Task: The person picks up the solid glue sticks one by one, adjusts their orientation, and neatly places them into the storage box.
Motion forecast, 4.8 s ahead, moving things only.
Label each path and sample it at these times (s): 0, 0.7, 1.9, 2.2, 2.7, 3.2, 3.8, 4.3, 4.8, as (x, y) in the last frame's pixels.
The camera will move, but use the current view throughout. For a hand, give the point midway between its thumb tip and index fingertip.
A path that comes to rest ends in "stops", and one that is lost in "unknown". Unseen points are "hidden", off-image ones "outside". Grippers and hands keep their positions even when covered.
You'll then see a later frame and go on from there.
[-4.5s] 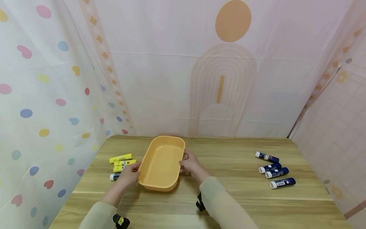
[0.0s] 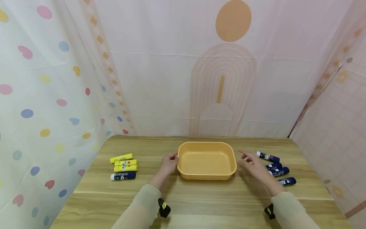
navy glue stick with white base: (284, 182) (282, 183) (279, 175) (273, 168) (260, 161) (239, 155) (203, 156) (190, 162) (185, 163)
right hand: (230, 155) (265, 181) (265, 173) (260, 164) (251, 152) (229, 148) (193, 149) (180, 154) (176, 156)

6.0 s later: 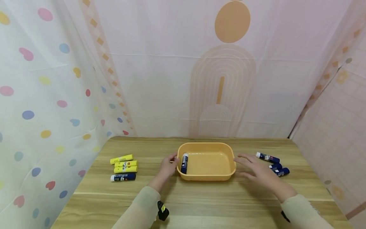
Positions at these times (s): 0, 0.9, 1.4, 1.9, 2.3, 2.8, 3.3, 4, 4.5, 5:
navy glue stick with white base: (279, 172) (277, 174) (276, 177) (276, 177) (273, 167) (267, 161) (245, 156) (210, 158) (198, 164) (192, 163)
right hand: (228, 165) (266, 171) (264, 174) (263, 173) (260, 163) (257, 156) (236, 151) (199, 153) (187, 160) (182, 161)

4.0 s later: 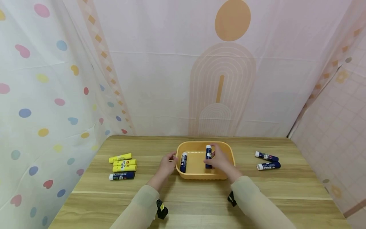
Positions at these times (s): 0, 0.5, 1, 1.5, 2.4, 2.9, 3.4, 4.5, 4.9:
navy glue stick with white base: (209, 157) (197, 163) (191, 163) stops
navy glue stick with white base: (269, 166) (269, 166) (269, 166) (269, 166) (269, 166) (269, 166) (268, 166) (266, 161) (268, 158)
right hand: (198, 152) (186, 159) (181, 160) (181, 158) (206, 158) (237, 166) (253, 164) (254, 158) (257, 152)

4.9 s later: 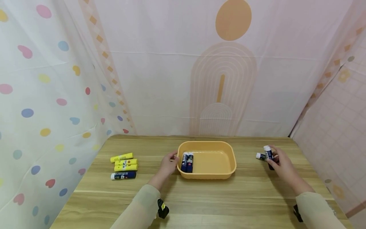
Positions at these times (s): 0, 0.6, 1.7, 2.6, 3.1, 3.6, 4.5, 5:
navy glue stick with white base: (269, 158) (256, 154) (212, 154) (198, 163) stops
right hand: (258, 151) (249, 149) (204, 147) (188, 158) (187, 158) (187, 155) (223, 157) (246, 159)

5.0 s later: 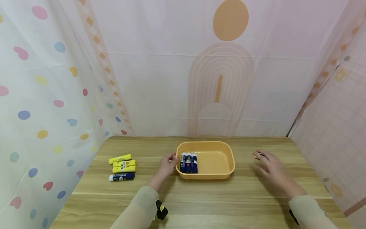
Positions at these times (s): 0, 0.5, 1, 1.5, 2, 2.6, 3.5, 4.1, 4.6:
navy glue stick with white base: (266, 158) (266, 158) (266, 158) (265, 156) (260, 154) (247, 161) (217, 158) (204, 158) (202, 163)
right hand: (245, 159) (253, 154) (254, 154) (253, 153) (247, 149) (236, 156) (208, 156) (194, 152) (191, 158)

